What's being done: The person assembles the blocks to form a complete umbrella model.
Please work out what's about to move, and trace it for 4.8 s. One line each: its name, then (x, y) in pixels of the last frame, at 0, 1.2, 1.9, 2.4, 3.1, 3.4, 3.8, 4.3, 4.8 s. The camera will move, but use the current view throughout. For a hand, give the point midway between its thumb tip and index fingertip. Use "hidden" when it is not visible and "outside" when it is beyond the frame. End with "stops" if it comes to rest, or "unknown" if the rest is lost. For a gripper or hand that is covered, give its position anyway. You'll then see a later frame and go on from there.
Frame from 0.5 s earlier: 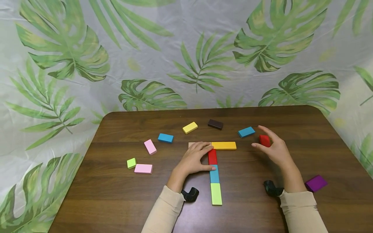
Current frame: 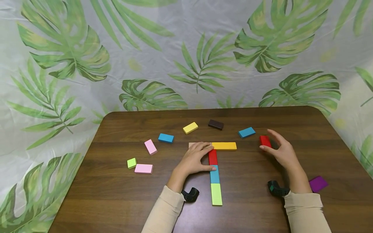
red block: (265, 142) (265, 144) (258, 143) (250, 143) (243, 144) (242, 143) stops
right hand: (265, 138) (265, 142) (257, 141) (250, 142) (243, 142) (242, 142) (241, 142) stops

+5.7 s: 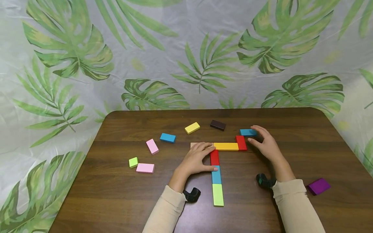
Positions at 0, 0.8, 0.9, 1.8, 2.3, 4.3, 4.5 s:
blue block: (248, 133) (248, 133) (248, 133) (250, 131) (248, 128) (235, 129) (235, 129)
right hand: (251, 133) (252, 132) (253, 133) (254, 132) (252, 129) (239, 129) (239, 129)

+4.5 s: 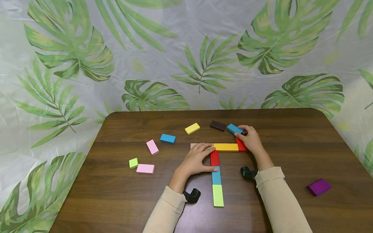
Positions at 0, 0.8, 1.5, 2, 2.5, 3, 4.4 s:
right hand: (239, 130) (239, 130) (241, 134) (241, 135) (242, 136) (242, 131) (228, 124)

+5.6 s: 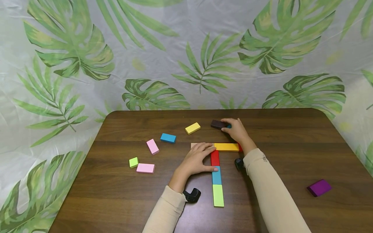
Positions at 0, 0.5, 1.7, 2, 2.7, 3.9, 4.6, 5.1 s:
right hand: (223, 124) (224, 121) (226, 122) (226, 121) (227, 121) (236, 125) (241, 136) (241, 137)

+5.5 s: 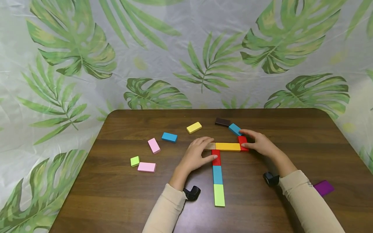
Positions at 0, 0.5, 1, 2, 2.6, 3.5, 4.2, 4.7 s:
pink block: (154, 145) (154, 145) (154, 145) (154, 145) (155, 143) (175, 137) (185, 141) (187, 142)
left hand: (217, 147) (195, 136) (178, 135) (159, 143) (160, 142) (178, 137) (188, 140) (191, 141)

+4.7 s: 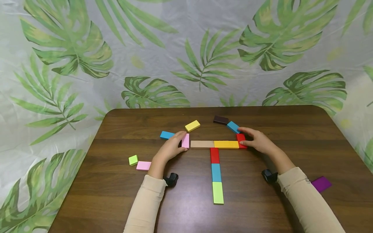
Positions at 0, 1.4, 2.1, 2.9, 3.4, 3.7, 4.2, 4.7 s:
blue block: (167, 135) (167, 135) (168, 135) (172, 131) (177, 128) (179, 127) (182, 125) (186, 124)
left hand: (189, 139) (180, 130) (171, 134) (174, 131) (179, 127) (181, 126) (184, 125) (188, 123)

